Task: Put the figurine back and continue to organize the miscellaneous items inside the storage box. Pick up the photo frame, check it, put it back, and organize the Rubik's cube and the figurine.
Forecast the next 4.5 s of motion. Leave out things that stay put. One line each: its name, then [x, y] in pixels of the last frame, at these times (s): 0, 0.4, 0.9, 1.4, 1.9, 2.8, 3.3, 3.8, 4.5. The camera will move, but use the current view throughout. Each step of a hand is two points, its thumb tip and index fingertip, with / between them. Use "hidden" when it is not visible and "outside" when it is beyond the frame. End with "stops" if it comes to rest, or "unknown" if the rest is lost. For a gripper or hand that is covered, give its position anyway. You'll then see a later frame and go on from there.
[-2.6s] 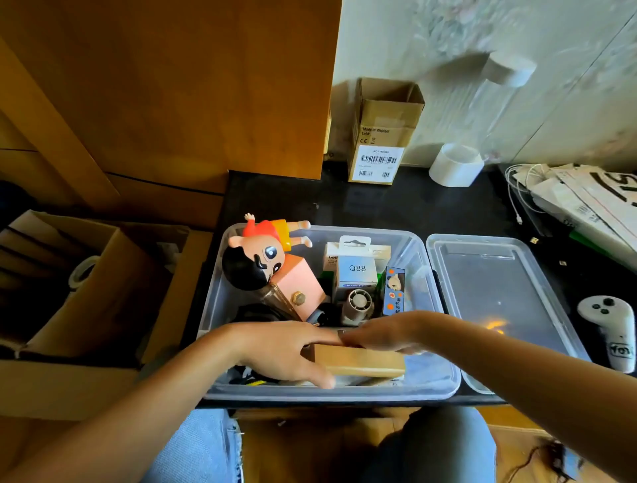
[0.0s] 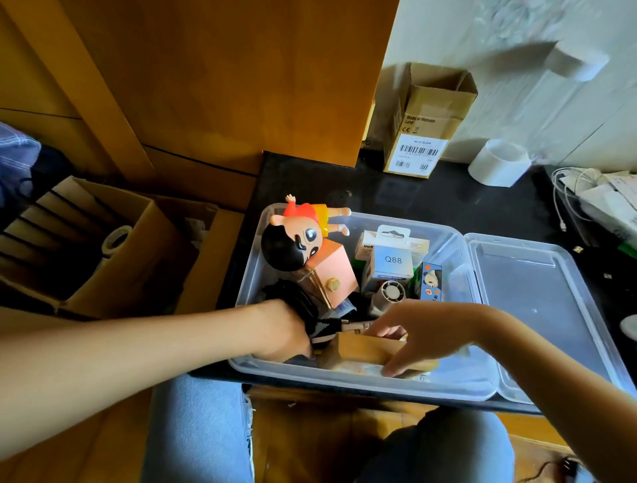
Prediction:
cartoon boy figurine in red shirt: [299, 232] [299, 232] [299, 232] [299, 232] [299, 232] [298, 245] [322, 233] [420, 271] [431, 276]
coiled black cable: [292, 300] [292, 300] [292, 300] [292, 300] [292, 300] [292, 300] [292, 300] [292, 300] [295, 319]
right hand: [373, 366]/[349, 335] [375, 346]/[357, 343] [426, 267]/[410, 274] [404, 289]/[411, 254] [403, 313]/[411, 275] [332, 268]/[339, 238] [333, 271]/[337, 209] [397, 304]/[424, 268] [427, 291]/[447, 248]

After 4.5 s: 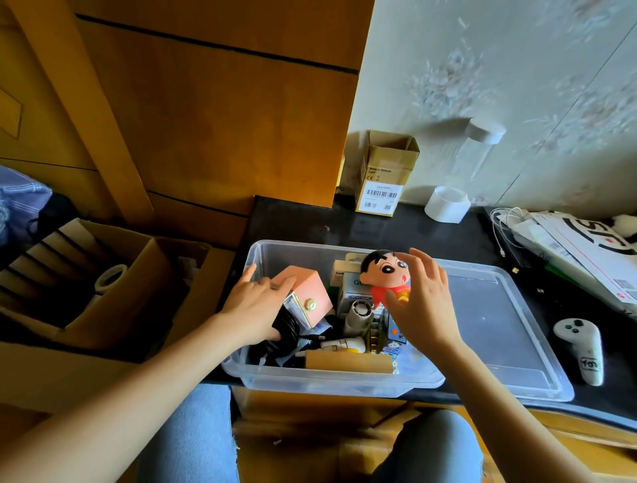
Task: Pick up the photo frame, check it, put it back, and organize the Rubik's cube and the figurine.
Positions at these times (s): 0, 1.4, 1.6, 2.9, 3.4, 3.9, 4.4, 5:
pink rose display box: [303, 297] [349, 304] [353, 314] [276, 261] [276, 264] [283, 268] [278, 269] [267, 266]
coiled black cable: [282, 331] [273, 281] [286, 291] hidden hidden hidden hidden hidden
light blue packet: [315, 330] [315, 330] [315, 330] [286, 336] [284, 329] [281, 323] [279, 316] [298, 317]
yellow utility knife: [270, 355] [270, 355] [270, 355] [270, 355] [270, 355] [270, 355] [270, 355] [251, 366]
left hand: [284, 330]/[296, 267] [260, 268]/[265, 261] [280, 271]/[281, 257] [257, 256]/[258, 233] [250, 256]/[252, 238] [254, 258]/[253, 238] [249, 257]/[249, 236] [235, 253]/[241, 234]
right hand: [384, 287]/[396, 254] [346, 327]/[358, 268] [356, 330]/[370, 276] [293, 324]/[293, 320] [288, 372]/[256, 348] [284, 319]/[265, 300] [273, 314]/[261, 305] [269, 366]/[275, 363]

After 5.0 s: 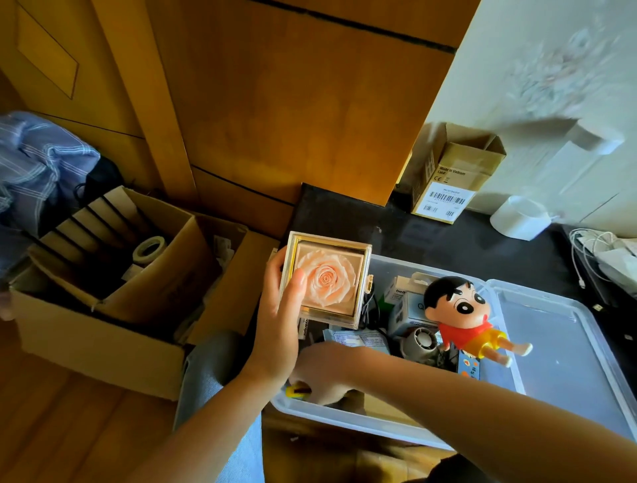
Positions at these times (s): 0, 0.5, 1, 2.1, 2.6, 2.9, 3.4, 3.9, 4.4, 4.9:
pink rose display box: [326, 279] [322, 276] [336, 287] [354, 298] [347, 354] [341, 364] [331, 370] [327, 373] [322, 376] [318, 379]
light blue packet: [356, 340] [356, 340] [356, 340] [350, 340] hidden hidden hidden [381, 340] [385, 332] [393, 357]
yellow utility knife: [297, 391] [392, 311] [388, 360] hidden hidden hidden hidden hidden hidden hidden
left hand: [303, 271]/[307, 243] [294, 270]/[302, 248] [312, 273]/[312, 247] [333, 282]/[327, 254] [353, 321]/[361, 298] [349, 327]/[346, 328] [346, 345]/[339, 350] [340, 352]/[329, 352] [335, 356]/[324, 354] [362, 374]/[334, 343]
right hand: [312, 387]/[318, 384] [384, 285]/[389, 305] [371, 323]/[378, 303] [334, 368]/[324, 374] [349, 372]/[340, 366] unknown

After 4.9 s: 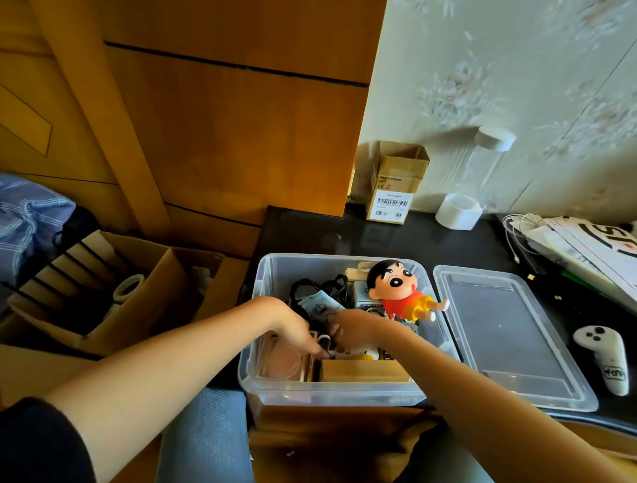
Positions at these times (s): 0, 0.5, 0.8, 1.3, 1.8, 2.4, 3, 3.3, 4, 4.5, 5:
cartoon boy figurine in red shirt: [401, 293] [401, 293] [401, 293] [401, 293] [401, 293] [401, 293] [401, 293] [401, 293] [401, 293] [405, 291] [392, 283]
left hand: [325, 351]/[303, 333] [326, 345]/[297, 347] [321, 333]/[299, 336] [322, 339]/[301, 331] [319, 338]/[308, 334] [300, 313]/[300, 301] [266, 283]/[272, 258] [266, 280]/[272, 256] [268, 277]/[273, 253] [377, 301]/[393, 301] [364, 292]/[376, 284]
right hand: [339, 343]/[338, 349] [326, 354]/[332, 358] [348, 353]/[336, 356] [334, 357]/[322, 359] [347, 342]/[332, 338] [330, 363]/[326, 362] [273, 362]/[274, 320] [289, 365]/[270, 321] [362, 309]/[360, 320] [396, 326]/[417, 323] [418, 319]/[430, 316]

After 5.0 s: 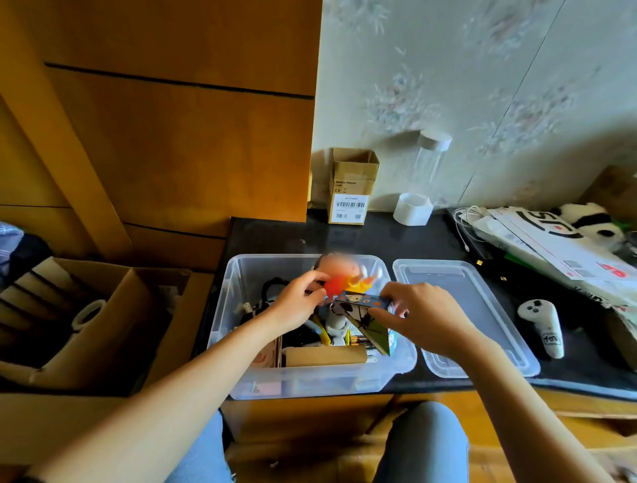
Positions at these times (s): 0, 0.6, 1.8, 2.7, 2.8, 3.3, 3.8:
cartoon boy figurine in red shirt: [342, 276] [361, 321] stops
panda picture puzzle cube: [366, 317] [313, 289] [261, 319] [252, 344] stops
light blue packet: [272, 310] [272, 310] [272, 310] [272, 310] [272, 310] [276, 290] [302, 293]
left hand: [323, 288]/[333, 280] [279, 267]/[296, 287] [259, 303]/[255, 279] [255, 295]/[262, 298] [251, 289]/[260, 286] [240, 286]/[251, 273] [245, 288]/[260, 281]
right hand: [368, 306]/[381, 303] [339, 268]/[332, 277] [281, 316]/[272, 295] [319, 300]/[309, 301] [319, 300]/[309, 301] [301, 303]/[305, 309] [325, 291]/[320, 294]

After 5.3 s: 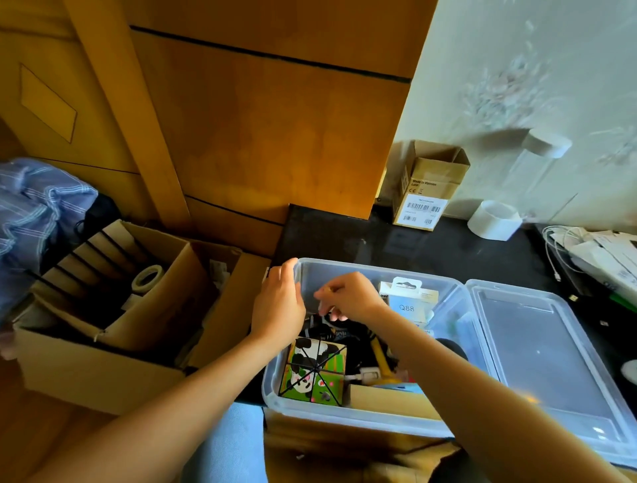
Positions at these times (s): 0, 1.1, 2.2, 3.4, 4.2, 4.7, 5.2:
cartoon boy figurine in red shirt: [449, 352] [461, 369] [350, 324] [343, 313] [363, 334] [368, 335] [370, 339]
light blue packet: [400, 387] [400, 387] [400, 387] [400, 387] [421, 389] [423, 386] [412, 375]
small metallic stick: [329, 315] [467, 319] hidden hidden hidden hidden hidden
left hand: [296, 281]/[295, 256] [464, 391]/[453, 349] [354, 329]/[348, 288] [342, 311]/[333, 271] [366, 334]/[355, 291] [370, 336]/[358, 289] [372, 344]/[362, 294]
right hand: [314, 292]/[318, 306] [475, 319]/[465, 314] [441, 380]/[428, 371] [418, 323]/[416, 333] [407, 388]/[395, 376] [414, 383]/[401, 374] [413, 379]/[400, 361]

